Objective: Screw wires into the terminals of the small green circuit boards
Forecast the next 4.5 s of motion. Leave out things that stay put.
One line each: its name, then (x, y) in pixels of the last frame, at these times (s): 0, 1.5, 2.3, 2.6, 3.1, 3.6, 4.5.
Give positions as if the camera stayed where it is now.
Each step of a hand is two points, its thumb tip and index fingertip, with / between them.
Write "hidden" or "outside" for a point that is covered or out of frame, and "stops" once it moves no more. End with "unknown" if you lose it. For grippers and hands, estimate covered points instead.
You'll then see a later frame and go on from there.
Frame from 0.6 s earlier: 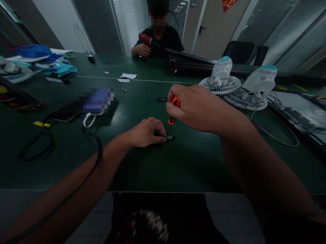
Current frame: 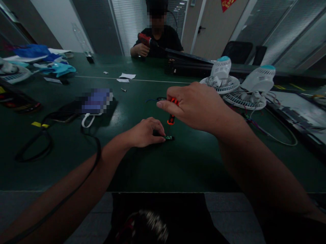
right hand: (160, 103)/(169, 106) (161, 105)/(157, 81) (156, 105)/(163, 107) (154, 102)/(163, 108) (165, 105)/(162, 105) (167, 107)/(162, 105) (151, 108)/(163, 106)

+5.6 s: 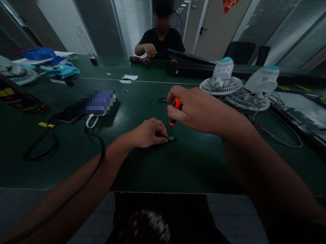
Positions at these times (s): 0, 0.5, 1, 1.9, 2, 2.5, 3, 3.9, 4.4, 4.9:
right hand: (171, 107)/(167, 104) (173, 105)/(168, 105) (163, 103)/(168, 102) (170, 107)/(166, 101) (171, 107)/(167, 100) (157, 109)/(165, 103) (165, 103)/(164, 99) (172, 107)/(165, 101) (175, 109)/(166, 103) (159, 98)/(166, 104)

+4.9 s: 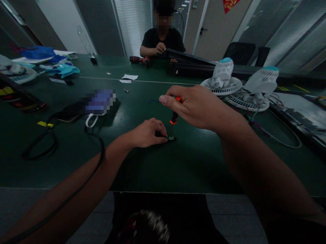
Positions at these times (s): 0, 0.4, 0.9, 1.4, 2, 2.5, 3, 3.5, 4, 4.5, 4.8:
right hand: (159, 98)/(166, 104) (170, 104)/(167, 102) (171, 107)/(166, 100) (173, 108)/(167, 99) (163, 103)/(167, 103) (168, 101)/(166, 99) (169, 105)/(166, 97) (171, 106)/(166, 95) (165, 100)/(167, 103) (169, 105)/(166, 97) (171, 106)/(166, 95)

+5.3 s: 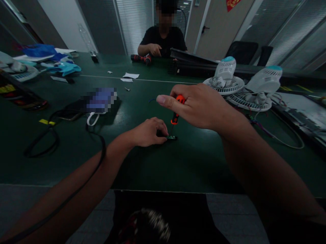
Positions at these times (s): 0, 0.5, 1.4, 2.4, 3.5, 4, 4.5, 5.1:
right hand: (157, 98)/(172, 106) (170, 103)/(169, 101) (175, 106)/(170, 95) (171, 102)/(170, 96) (159, 101)/(169, 103) (170, 106)/(168, 98) (173, 107)/(170, 95) (170, 105)/(168, 101)

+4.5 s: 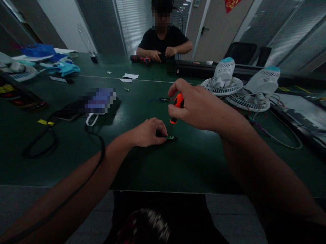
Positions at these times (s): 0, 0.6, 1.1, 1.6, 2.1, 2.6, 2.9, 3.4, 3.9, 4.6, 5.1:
right hand: (172, 107)/(169, 95) (170, 105)/(167, 101) (165, 101)/(167, 97) (169, 104)/(166, 96) (167, 102)/(167, 100) (165, 103)/(168, 101) (167, 105)/(166, 99) (169, 107)/(163, 103) (162, 101)/(166, 104) (168, 107)/(164, 100) (168, 105)/(165, 106)

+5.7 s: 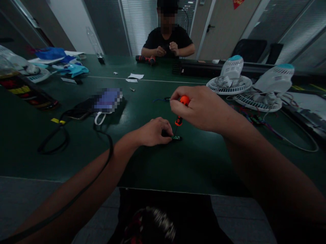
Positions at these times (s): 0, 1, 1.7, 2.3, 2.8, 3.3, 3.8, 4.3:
orange and black screwdriver: (180, 116) (182, 115) (182, 115) (182, 115) (183, 115) (182, 117) (184, 113) (191, 104)
small green circuit board: (176, 138) (176, 137) (176, 137) (176, 137) (176, 137) (176, 138) (176, 136) (172, 120)
left hand: (170, 140)/(170, 139) (170, 139)/(170, 139) (170, 140)/(171, 138) (170, 140)/(170, 139) (170, 139)/(170, 139) (171, 140)/(172, 138) (172, 137)/(173, 137) (167, 123)/(168, 120)
right hand: (172, 103)/(171, 106) (176, 105)/(176, 102) (176, 101)/(175, 101) (177, 106)/(175, 95) (178, 107)/(174, 96) (168, 104)/(174, 103) (169, 100)/(178, 102) (180, 85)/(189, 99)

